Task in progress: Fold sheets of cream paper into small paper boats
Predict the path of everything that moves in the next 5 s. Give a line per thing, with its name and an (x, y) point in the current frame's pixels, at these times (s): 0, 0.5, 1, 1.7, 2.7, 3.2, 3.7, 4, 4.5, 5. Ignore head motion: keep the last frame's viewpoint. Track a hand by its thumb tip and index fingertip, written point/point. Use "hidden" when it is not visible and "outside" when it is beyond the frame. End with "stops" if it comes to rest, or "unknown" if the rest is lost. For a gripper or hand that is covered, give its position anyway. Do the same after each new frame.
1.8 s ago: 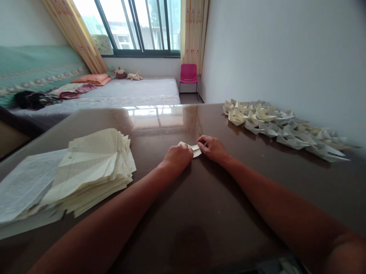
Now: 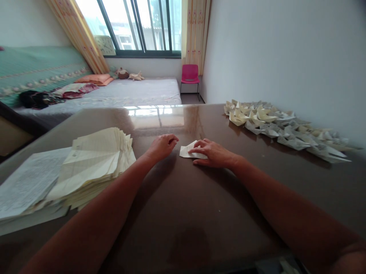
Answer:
folded cream paper: (192, 151) (191, 150) (191, 150) (193, 148) (197, 151) (196, 153) (199, 153) stops
left hand: (178, 142)/(179, 143) (185, 152)/(182, 148) (182, 150)/(185, 143) (186, 146)/(185, 139) (182, 151)/(188, 152) (187, 156)/(190, 156) (193, 159)/(205, 154) (195, 159)/(205, 153) stops
right hand: (195, 162)/(189, 155) (195, 159)/(187, 155) (196, 158)/(188, 156) (195, 160)/(187, 158) (204, 143)/(197, 142) (200, 146)/(193, 144) (206, 148)/(206, 147) stops

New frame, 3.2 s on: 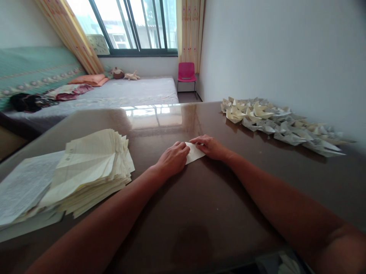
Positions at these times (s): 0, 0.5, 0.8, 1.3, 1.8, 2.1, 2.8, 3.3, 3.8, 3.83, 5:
left hand: (185, 155)/(188, 155) (191, 158)/(203, 152) (192, 158)/(203, 152) (193, 158)/(203, 152) (194, 158)/(202, 152) (194, 158)/(203, 151) (191, 158)/(204, 151) (194, 158)/(204, 151) (188, 164)/(189, 156) (188, 163)/(189, 157) (182, 155)/(182, 159)
right hand: (198, 145)/(190, 143) (204, 146)/(204, 146) (204, 145)/(203, 144) (204, 146)/(203, 145) (204, 145)/(203, 145) (202, 144)/(204, 144) (204, 148)/(201, 145) (213, 145)/(202, 144) (205, 157)/(199, 152) (204, 157)/(199, 152) (198, 156)/(196, 151)

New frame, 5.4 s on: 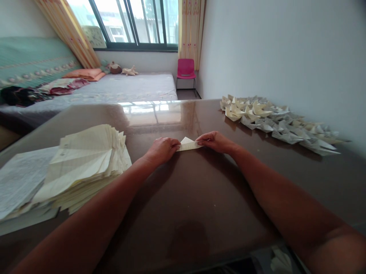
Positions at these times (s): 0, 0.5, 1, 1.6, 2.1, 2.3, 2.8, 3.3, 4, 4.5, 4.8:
left hand: (179, 146)/(180, 147) (179, 148)/(179, 149) (181, 151)/(181, 153) (179, 146)/(178, 147) (181, 147)/(178, 145) (184, 148)/(187, 143) (185, 154)/(193, 149) (180, 151)/(184, 150) (178, 147)/(177, 147) (177, 147)/(176, 146) (181, 152)/(185, 153)
right hand: (198, 144)/(195, 144) (203, 150)/(198, 146) (204, 150)/(201, 151) (204, 145)/(202, 145) (202, 145)/(202, 145) (202, 145)/(202, 145) (200, 143)/(198, 143) (198, 149)/(197, 149) (198, 149)/(196, 149) (196, 150)/(185, 152) (198, 150)/(188, 151)

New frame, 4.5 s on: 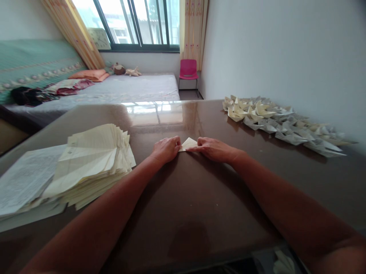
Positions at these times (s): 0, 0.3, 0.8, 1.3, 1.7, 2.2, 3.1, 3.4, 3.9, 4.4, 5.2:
folded cream paper: (189, 145) (191, 143) (192, 144) (191, 153) (186, 153) (183, 154) (183, 158) (183, 157) (192, 132) (193, 140) (194, 149)
left hand: (180, 146)/(179, 146) (184, 151)/(187, 153) (189, 150)/(189, 151) (193, 152)/(193, 147) (191, 149)/(191, 147) (187, 145)/(187, 146) (191, 147)/(191, 148) (192, 147)/(192, 149) (180, 137)/(177, 135) (183, 142)/(181, 141) (192, 150)/(191, 147)
right hand: (198, 150)/(188, 152) (201, 150)/(190, 151) (200, 147)/(201, 144) (195, 152)/(195, 149) (198, 146)/(196, 145) (195, 147)/(192, 147) (193, 148)/(195, 151) (194, 150)/(197, 154) (204, 136)/(204, 141) (203, 138)/(204, 137) (196, 149)/(191, 148)

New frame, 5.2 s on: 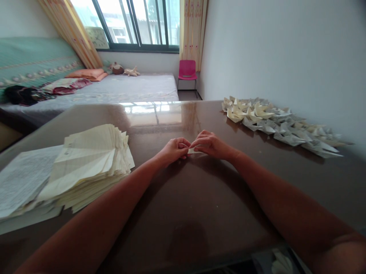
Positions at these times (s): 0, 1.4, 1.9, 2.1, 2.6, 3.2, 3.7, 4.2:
folded cream paper: (194, 150) (198, 148) (197, 149) (198, 149) (199, 149) (197, 147) (197, 145) (190, 142)
left hand: (192, 150)/(191, 148) (194, 147)/(191, 148) (192, 147)/(190, 149) (192, 146)/(189, 149) (193, 147)/(190, 152) (186, 145)/(184, 152) (194, 147)/(192, 139) (188, 145)/(187, 139)
right hand: (195, 150)/(191, 149) (195, 146)/(195, 146) (193, 146)/(193, 146) (193, 146)/(195, 146) (195, 146)/(195, 147) (196, 157)/(188, 136) (195, 152)/(189, 139) (190, 149)/(185, 137)

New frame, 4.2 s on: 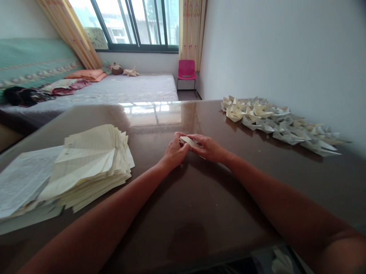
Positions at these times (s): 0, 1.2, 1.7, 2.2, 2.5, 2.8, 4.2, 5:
folded cream paper: (189, 142) (192, 150) stops
left hand: (188, 145)/(187, 139) (183, 149)/(186, 143) (184, 152)/(187, 150) (188, 155)/(194, 155) (187, 153)/(191, 154) stops
right hand: (190, 148)/(184, 137) (196, 147)/(194, 141) (202, 152)/(199, 150) (203, 153)/(199, 153) (199, 148)/(191, 146) (197, 154)/(188, 145) (199, 159)/(195, 155) (203, 153)/(199, 155)

